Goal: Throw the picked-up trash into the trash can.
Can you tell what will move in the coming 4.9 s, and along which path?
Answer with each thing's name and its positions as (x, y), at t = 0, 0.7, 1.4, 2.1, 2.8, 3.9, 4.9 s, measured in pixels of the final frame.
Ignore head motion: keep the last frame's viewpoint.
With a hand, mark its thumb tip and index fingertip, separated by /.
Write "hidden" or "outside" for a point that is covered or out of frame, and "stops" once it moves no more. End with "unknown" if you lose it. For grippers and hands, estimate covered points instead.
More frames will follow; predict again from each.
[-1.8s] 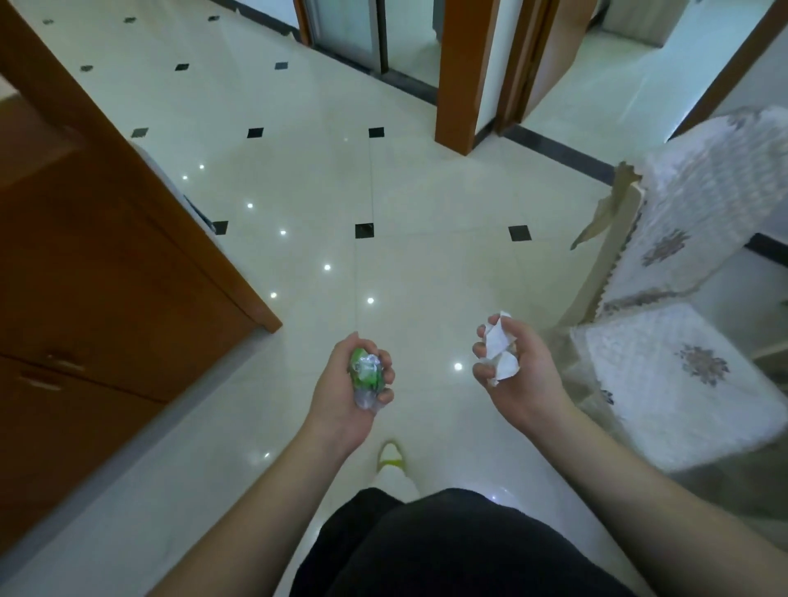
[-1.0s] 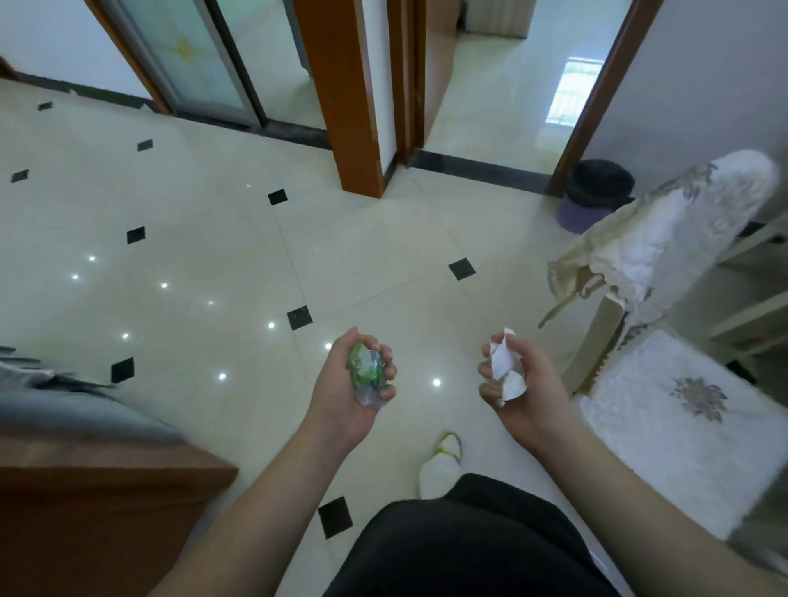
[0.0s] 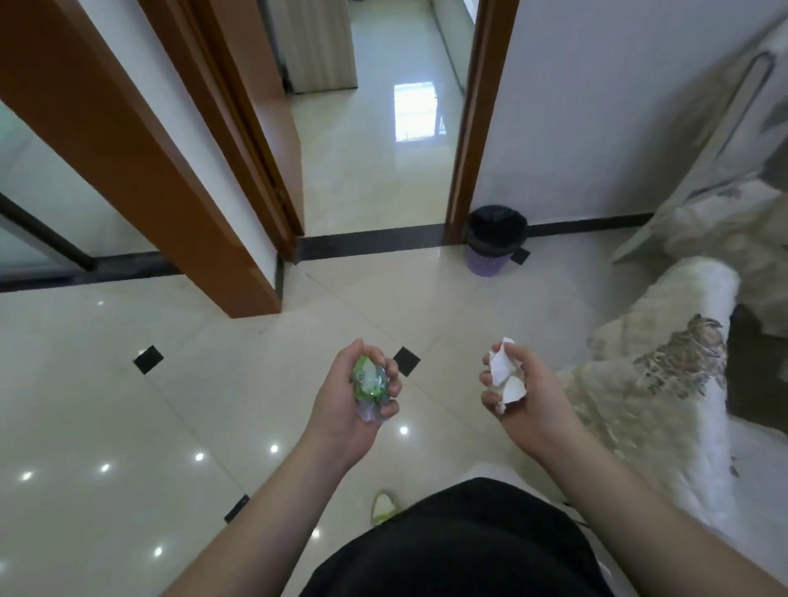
crumpled green plastic wrapper: (369, 385) (459, 181) (465, 94) (535, 86) (518, 142) (486, 221) (494, 226)
crumpled white paper: (506, 374) (559, 230) (553, 132) (593, 120) (553, 157) (509, 237) (501, 236)
left hand: (371, 343)/(380, 365) (472, 135)/(481, 150) (474, 53)/(482, 59) (548, 52)/(554, 53) (529, 115)/(532, 120) (493, 213)/(499, 210) (490, 221)/(501, 216)
right hand: (496, 348)/(492, 353) (560, 193)/(552, 193) (553, 94)/(546, 98) (601, 83)/(594, 85) (564, 131)/(560, 126) (513, 215)/(517, 221) (513, 221)/(520, 212)

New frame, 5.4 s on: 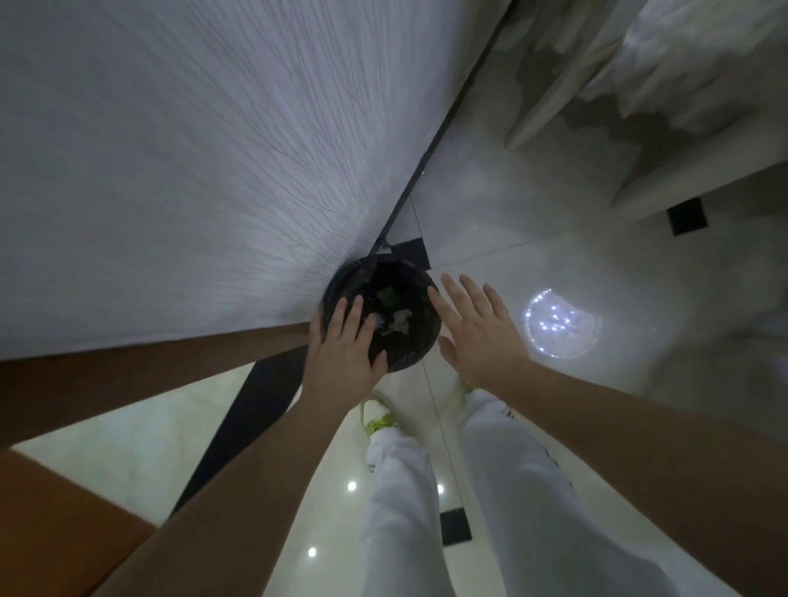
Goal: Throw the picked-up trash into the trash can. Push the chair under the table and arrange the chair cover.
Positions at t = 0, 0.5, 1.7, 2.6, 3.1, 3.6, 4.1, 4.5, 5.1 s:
left hand: (381, 353)/(369, 319) (411, 508)/(403, 403) unknown
right hand: (440, 333)/(436, 285) (567, 500)/(588, 411) unknown

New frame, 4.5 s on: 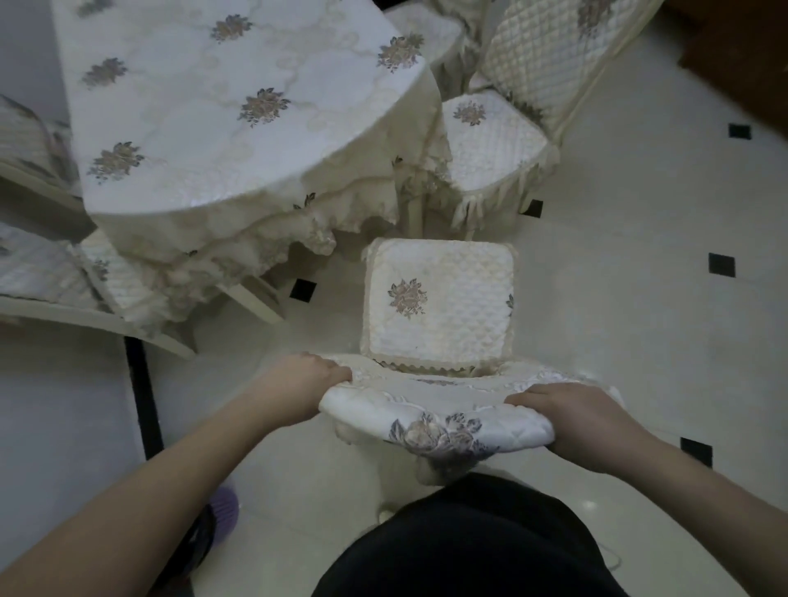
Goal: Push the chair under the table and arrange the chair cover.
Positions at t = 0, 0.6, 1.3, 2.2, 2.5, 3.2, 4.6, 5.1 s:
dining chair with white quilted cover: (440, 375) (413, 346) (352, 327) (352, 301) (358, 312) (355, 297) (345, 273) (344, 271)
left hand: (328, 399)/(343, 387) (292, 364)/(299, 354) (231, 364)/(249, 351) (260, 318)/(266, 307) (262, 327)/(267, 320) (239, 297)/(252, 292) (255, 293)/(252, 271) (318, 260)/(298, 250)
right hand: (534, 422)/(497, 401) (513, 390)/(485, 369) (427, 306)/(403, 308) (425, 237)/(394, 233) (398, 279)/(392, 250) (391, 266)/(399, 247) (379, 240)/(374, 214) (349, 236)/(348, 211)

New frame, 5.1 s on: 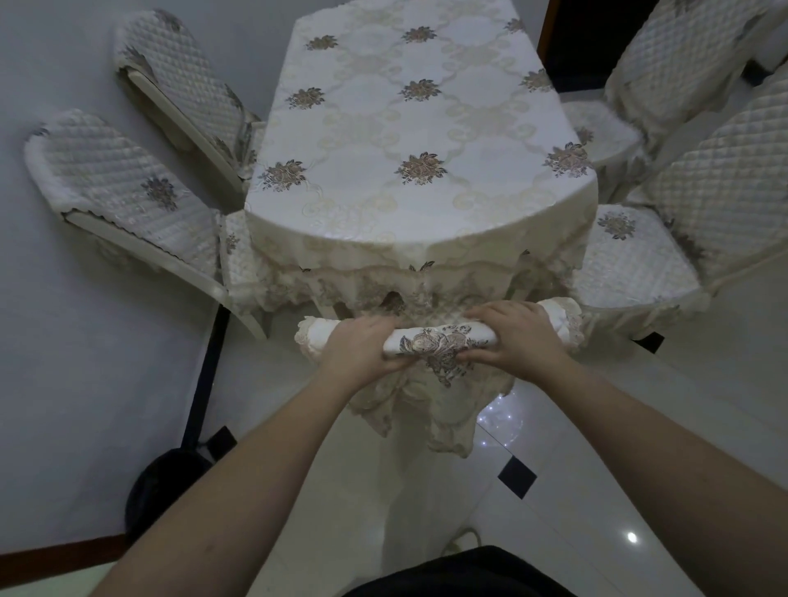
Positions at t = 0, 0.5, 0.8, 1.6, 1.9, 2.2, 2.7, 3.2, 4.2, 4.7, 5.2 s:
dining chair with white quilted cover: (431, 348) (431, 338) (432, 332) (443, 351) (443, 359) (440, 356) (403, 377) stops
left hand: (418, 355)/(402, 332) (416, 346)/(403, 325) (397, 345)/(391, 324) (394, 371)/(393, 351) (395, 373)/(395, 350) (402, 386)/(407, 347) (557, 400)/(544, 344) (759, 433)/(761, 376) outside outside outside
right hand: (460, 352)/(466, 314) (457, 349)/(467, 317) (466, 348)/(474, 321) (469, 374)/(473, 342) (469, 373)/(472, 342) (468, 373)/(472, 337) (621, 405)/(644, 361) outside outside outside outside

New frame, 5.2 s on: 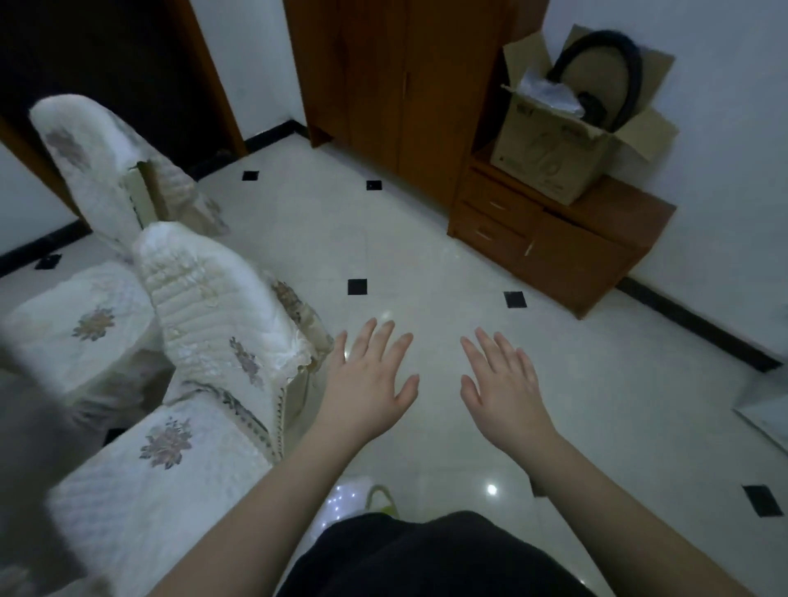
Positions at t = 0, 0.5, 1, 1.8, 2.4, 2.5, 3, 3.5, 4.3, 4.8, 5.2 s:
dining chair with white quilted cover: (203, 400) (203, 400) (203, 400) (223, 392) (232, 395) (229, 397) (236, 393) (243, 351) (201, 330) (173, 340) (143, 350)
left hand: (412, 376)/(401, 340) (377, 262)/(365, 244) (339, 231)/(312, 217) (264, 275)/(213, 263) (262, 282)/(243, 309) (263, 283)/(248, 313) (285, 297)/(274, 316) (297, 274)/(286, 281) (235, 257)/(222, 262) (191, 272)/(177, 285) (154, 287)/(136, 300)
right hand: (466, 373)/(465, 335) (418, 254)/(415, 233) (365, 196)/(350, 188) (190, 243)/(157, 258) (220, 234)/(181, 275) (221, 250)/(185, 274) (220, 254)/(198, 260) (234, 222)/(219, 233) (180, 207)/(165, 214) (149, 221)/(127, 230) (112, 237)/(87, 245)

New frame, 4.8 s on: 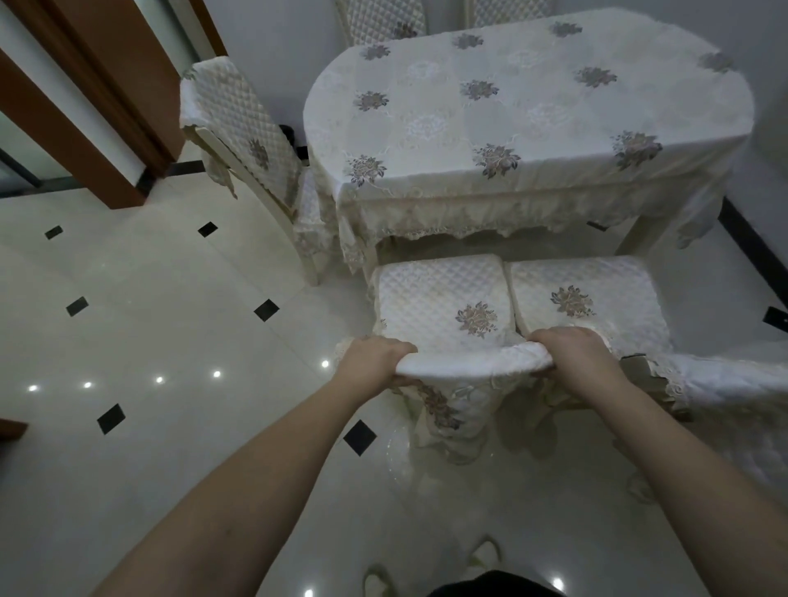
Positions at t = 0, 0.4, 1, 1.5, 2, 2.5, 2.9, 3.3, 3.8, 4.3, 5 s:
dining chair with white quilted cover: (449, 353) (453, 326) (452, 292) (450, 281) (448, 279) (445, 279) (444, 280) (452, 288) (439, 291) stops
left hand: (416, 375)/(411, 356) (423, 338)/(420, 320) (418, 292)/(411, 275) (414, 276)/(407, 261) (412, 271)/(407, 255) (412, 268)/(406, 251) (417, 270)/(410, 254) (440, 283)/(430, 258) (735, 326)/(722, 291) outside outside/(783, 334)
right hand: (533, 369)/(525, 342) (530, 329)/(526, 305) (509, 284)/(508, 256) (505, 267)/(503, 240) (503, 263)/(501, 236) (502, 260)/(500, 234) (508, 260)/(515, 228) (586, 283)/(597, 245) outside outside outside

